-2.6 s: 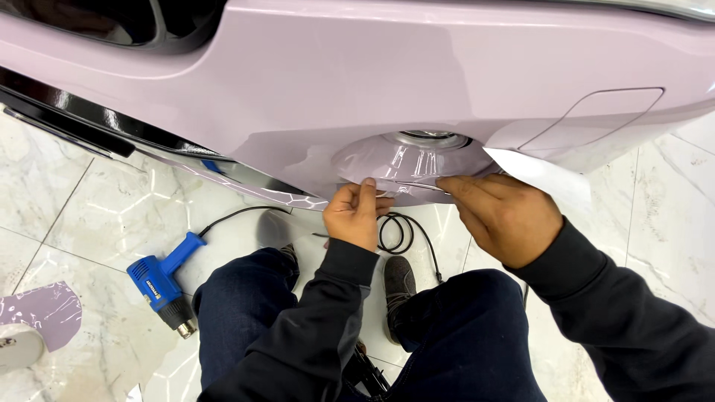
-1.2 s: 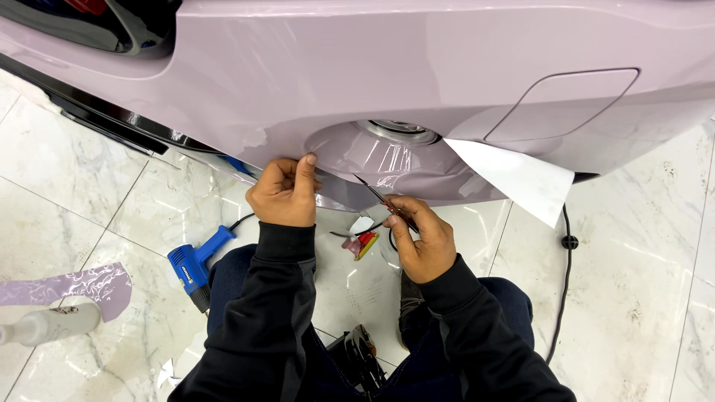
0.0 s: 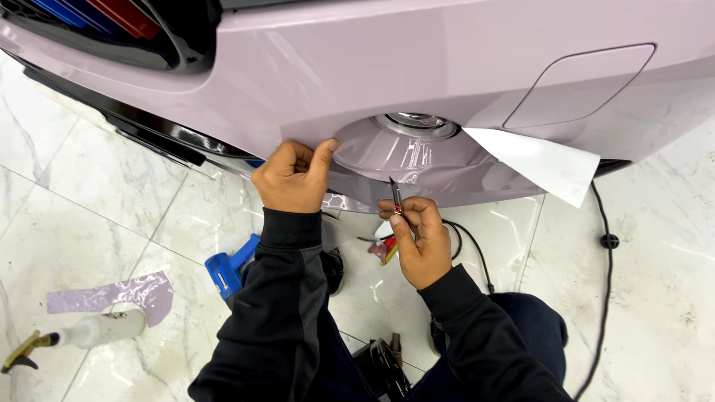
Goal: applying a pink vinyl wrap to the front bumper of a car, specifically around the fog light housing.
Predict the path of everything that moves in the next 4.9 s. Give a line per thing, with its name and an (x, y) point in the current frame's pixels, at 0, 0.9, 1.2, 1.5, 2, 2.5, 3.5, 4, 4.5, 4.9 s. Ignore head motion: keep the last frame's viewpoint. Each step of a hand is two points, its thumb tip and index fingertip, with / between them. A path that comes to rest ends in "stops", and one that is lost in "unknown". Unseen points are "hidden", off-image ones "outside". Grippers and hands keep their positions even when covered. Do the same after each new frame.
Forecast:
silver utility knife with red slider: (398, 207) (348, 204) (343, 198) (348, 187) (344, 182) (342, 181) (340, 171) stops
left hand: (334, 140)/(313, 162) (336, 151)/(297, 158) (330, 146)/(304, 151) (336, 161)/(309, 119) (344, 174)/(313, 109) (341, 176)/(315, 113) (341, 172)/(313, 110) (343, 177)/(313, 110) stops
right hand: (395, 216)/(398, 208) (338, 211)/(349, 193) (336, 206)/(342, 191) (341, 197)/(351, 175) (342, 193)/(348, 177) (342, 191)/(343, 173) (336, 186)/(345, 168) stops

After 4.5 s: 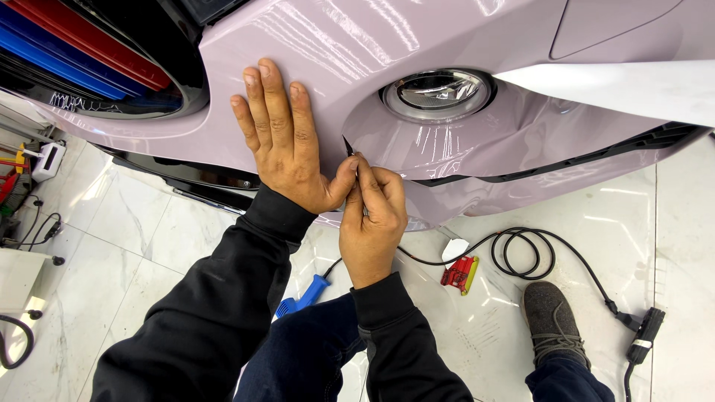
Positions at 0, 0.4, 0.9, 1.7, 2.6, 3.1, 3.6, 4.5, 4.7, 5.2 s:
silver utility knife with red slider: (353, 160) (356, 162) (357, 164) (356, 167) (364, 176) (372, 180) (374, 178) (381, 179) stops
left hand: (351, 161)/(295, 87) (355, 161)/(294, 87) (357, 164)/(295, 89) (361, 169)/(295, 90) (365, 172)/(296, 92) (371, 175)/(297, 93) (382, 179)/(298, 93) stops
right hand: (354, 177)/(358, 156) (356, 178)/(359, 158) (357, 180)/(360, 160) (360, 182)/(362, 162) (371, 187)/(369, 164) (381, 188)/(375, 166) (391, 190)/(378, 167) (399, 190)/(380, 168) stops

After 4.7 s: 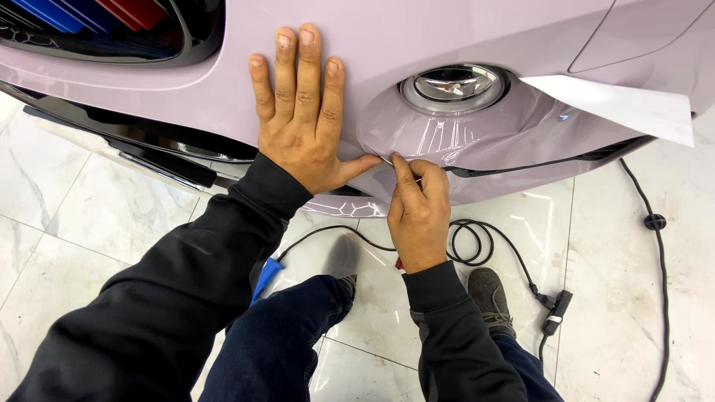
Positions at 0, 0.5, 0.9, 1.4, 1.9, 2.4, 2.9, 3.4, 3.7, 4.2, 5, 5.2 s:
silver utility knife with red slider: (391, 164) (392, 167) (395, 166) (401, 168) (435, 178) (442, 180) (443, 178) (450, 178) (450, 177) (478, 178) (504, 163) (505, 157)
excess strip of pink vinyl: (381, 186) (381, 186) (381, 186) (381, 186) (381, 186) (381, 186) (381, 186) (381, 186) (381, 186) (401, 182) (413, 175) (418, 176)
left hand: (395, 168)/(334, 65) (396, 169)/(335, 64) (393, 170)/(335, 63) (400, 169)/(336, 63) (405, 164)/(338, 64) (405, 163)/(338, 65) (405, 161)/(339, 64) (398, 160)/(339, 64) (396, 162)/(337, 63) (381, 161)/(382, 165) (382, 157)/(388, 166) (385, 159)/(388, 165)
right hand: (407, 178)/(395, 154) (409, 178)/(393, 155) (417, 182)/(397, 156) (425, 182)/(403, 155) (433, 180)/(412, 157) (443, 176)/(423, 155) (449, 177)/(426, 155) (457, 177)/(430, 155) (452, 174)/(430, 154) (440, 173)/(430, 155) (452, 166)/(435, 146) (455, 162)/(437, 145)

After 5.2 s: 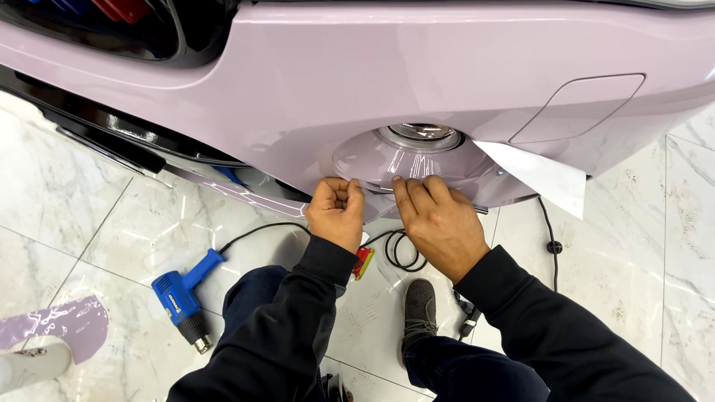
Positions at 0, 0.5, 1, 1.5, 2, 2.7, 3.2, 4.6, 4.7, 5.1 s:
silver utility knife with red slider: (452, 202) (456, 202) (455, 198) (458, 195) (465, 197) (474, 194) (482, 192) (496, 175) (501, 176) (504, 171)
excess strip of pink vinyl: (379, 204) (388, 201) (387, 198) (390, 197) (391, 199) (395, 200) (400, 201) (404, 196) (407, 195) (411, 193)
left hand: (351, 183)/(353, 188) (372, 189)/(375, 191) (373, 187)/(376, 191) (372, 186)/(376, 192) (372, 188)/(377, 193) (375, 189)/(379, 195) (388, 187)/(390, 195) (414, 189)/(418, 199) stops
right hand: (412, 199)/(399, 182) (416, 199)/(402, 183) (415, 199)/(401, 181) (418, 198)/(406, 180) (424, 199)/(410, 180) (433, 197)/(416, 181) (437, 196)/(420, 180) (442, 194)/(429, 180) stops

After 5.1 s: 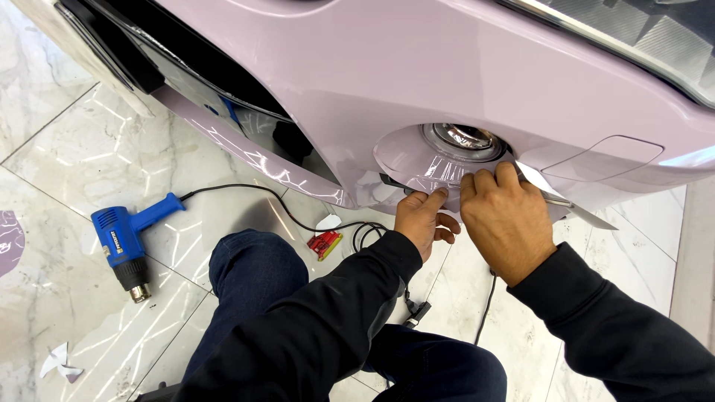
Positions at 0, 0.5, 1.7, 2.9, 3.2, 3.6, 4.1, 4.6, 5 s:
silver utility knife with red slider: (546, 198) (551, 196) (560, 195) (564, 186) (568, 182) (567, 175) (570, 171) (520, 296) (490, 370)
excess strip of pink vinyl: (440, 194) (450, 200) (455, 203) (458, 202) (459, 202) (460, 202) (464, 202) (446, 200) (417, 194)
left hand: (447, 194)/(446, 201) (446, 192)/(447, 202) (452, 193)/(444, 207) (450, 198)/(439, 212) (450, 199)/(440, 212) (450, 200)/(437, 215) (453, 207)/(447, 217) (436, 187)/(434, 210) (392, 160)/(396, 178)
right hand: (483, 201)/(474, 185) (491, 199)/(480, 185) (500, 194)/(492, 197) (505, 180)/(501, 195) (505, 176)/(505, 197) (504, 175)/(505, 194) (501, 189)/(499, 183) (538, 240)/(518, 219) (491, 380)/(481, 360)

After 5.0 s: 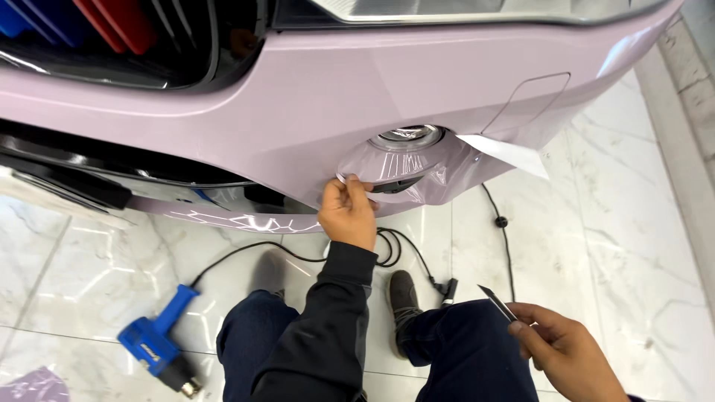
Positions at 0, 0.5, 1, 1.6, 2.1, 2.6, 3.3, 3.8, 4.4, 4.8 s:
silver utility knife with red slider: (512, 317) (504, 314) (475, 320) (467, 295) (503, 286) (536, 196) (547, 154) (456, 123) (447, 114) (439, 114)
excess strip of pink vinyl: (385, 197) (402, 194) (438, 194) (445, 165) (438, 157) (438, 147) (429, 140) (426, 168) stops
left hand: (352, 178)/(362, 191) (379, 183)/(389, 186) (425, 214)/(420, 222) (371, 229)/(352, 241) (448, 191)/(435, 139) (464, 180)/(440, 129) (429, 174)/(422, 138) (418, 167)/(422, 172) (419, 163)/(419, 173) (420, 165)/(416, 177)
right hand: (515, 325)/(501, 312) (506, 316)/(497, 298) (474, 322)/(468, 303) (491, 296)/(461, 267) (490, 275)/(482, 275) (506, 186)/(504, 198) (505, 156)/(525, 147) (435, 133)/(445, 120) (428, 125)/(438, 112) (420, 126)/(429, 111)

